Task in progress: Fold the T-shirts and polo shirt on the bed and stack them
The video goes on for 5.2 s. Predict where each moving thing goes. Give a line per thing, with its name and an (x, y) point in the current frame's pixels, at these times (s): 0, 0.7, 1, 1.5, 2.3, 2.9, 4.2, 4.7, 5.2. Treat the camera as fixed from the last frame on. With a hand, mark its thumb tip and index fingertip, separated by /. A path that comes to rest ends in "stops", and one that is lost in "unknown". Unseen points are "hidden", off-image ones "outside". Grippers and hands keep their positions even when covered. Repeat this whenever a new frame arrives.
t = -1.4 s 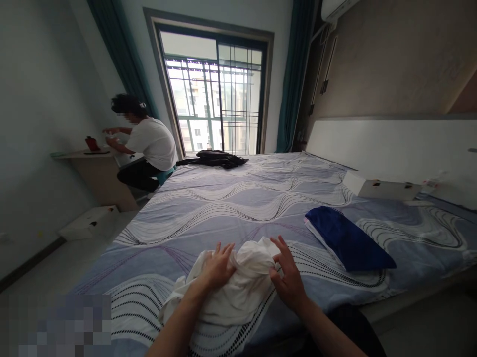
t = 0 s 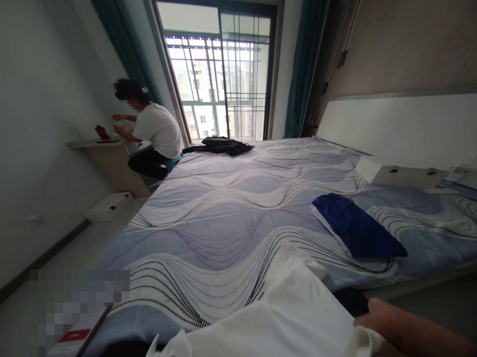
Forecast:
white T-shirt: hidden (250, 310) (244, 265) (241, 245) (239, 232) (245, 241) (245, 260) (246, 252) (244, 247)

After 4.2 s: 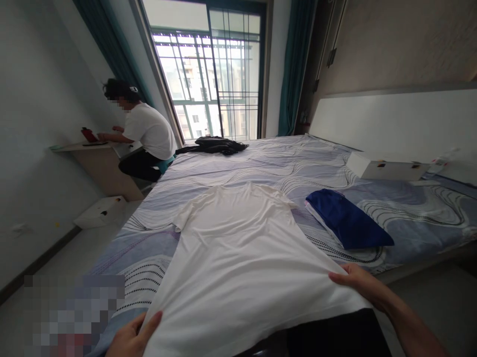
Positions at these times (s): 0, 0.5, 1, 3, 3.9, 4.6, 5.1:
white T-shirt: (242, 258) (243, 250) (241, 246) hidden (244, 233) (243, 237) (240, 236)
left hand: (164, 312)/(165, 319) (227, 258)/(228, 244) (223, 225)/(221, 217) unknown
right hand: (327, 276)/(326, 285) (258, 257)/(259, 238) (254, 217)/(257, 208) unknown

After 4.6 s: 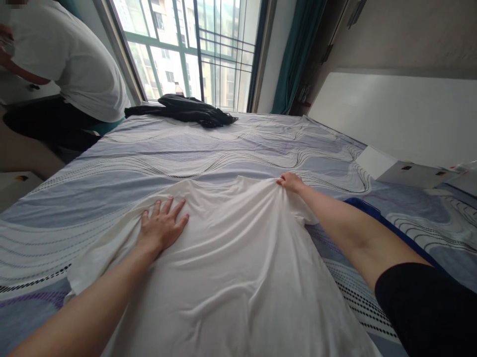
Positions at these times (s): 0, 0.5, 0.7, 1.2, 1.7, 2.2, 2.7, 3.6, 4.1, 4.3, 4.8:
white T-shirt: (227, 273) (222, 268) (223, 270) (215, 279) (210, 292) (212, 278) (210, 280) (222, 316) (218, 327) (220, 329) (230, 309)
left hand: (187, 213)/(183, 200) (166, 196)/(153, 193) (166, 194)/(157, 194) (155, 202)/(150, 198) (82, 225)/(82, 240) (80, 217)/(80, 222) (136, 197)/(131, 196) (117, 303)/(116, 271) unknown
right hand: (278, 184)/(280, 185) (257, 179)/(259, 180) (261, 175)/(263, 175) (231, 216)/(237, 201) (232, 217)/(237, 202) (232, 217)/(237, 202) (232, 217)/(237, 201) (275, 254)/(276, 232) (372, 340)/(365, 344) (383, 352)/(380, 354) (272, 302)/(268, 267)

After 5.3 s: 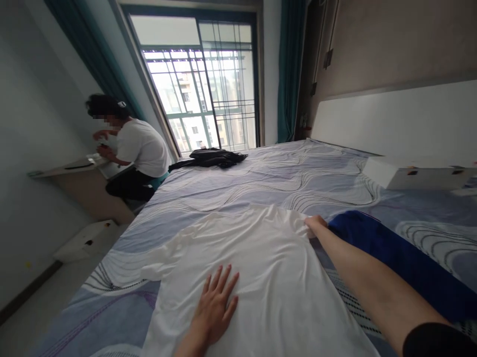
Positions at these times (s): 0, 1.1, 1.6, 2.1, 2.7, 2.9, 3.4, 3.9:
white T-shirt: (250, 288) (256, 272) (258, 275) (272, 267) (267, 268) (263, 269) (259, 274) (261, 270)
left hand: (233, 295)/(239, 272) (255, 224)/(255, 226) (285, 209)/(278, 210) unknown

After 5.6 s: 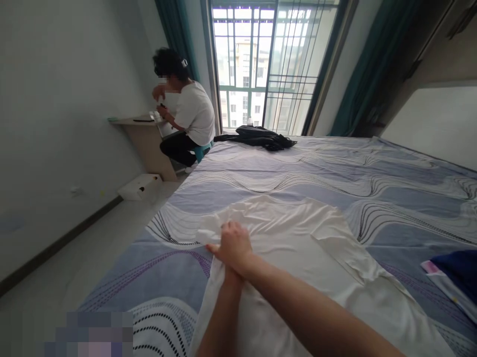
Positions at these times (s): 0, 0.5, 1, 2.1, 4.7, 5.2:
white T-shirt: (291, 283) (299, 278) (303, 272) (304, 284) outside outside
left hand: (246, 239)/(242, 230) (251, 231)/(250, 220) (260, 244)/(263, 237) (257, 222)/(260, 211) unknown
right hand: (215, 242)/(226, 230) (213, 214)/(214, 217) (262, 225)/(263, 232) (245, 237)/(257, 223) unknown

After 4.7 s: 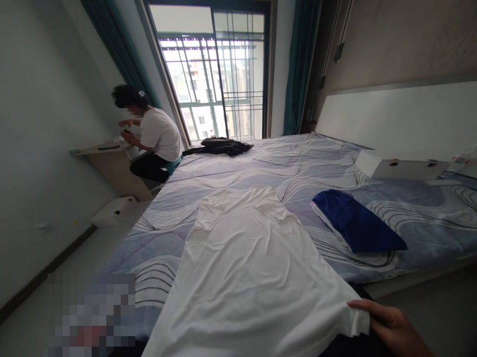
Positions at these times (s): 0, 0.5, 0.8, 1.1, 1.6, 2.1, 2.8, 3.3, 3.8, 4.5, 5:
white T-shirt: (250, 268) (249, 277) (246, 275) (240, 252) (240, 244) (241, 240) (239, 244) (239, 240) (238, 242) (239, 243) (242, 245)
right hand: (359, 316)/(349, 307) (379, 325)/(370, 335) (344, 268)/(341, 271) (296, 205)/(299, 214) (287, 201)/(288, 207) (264, 202)/(267, 195) (281, 215)/(284, 207) (301, 235)/(306, 232) (301, 232)/(304, 228) (243, 212)/(248, 203) (267, 208)/(270, 199)

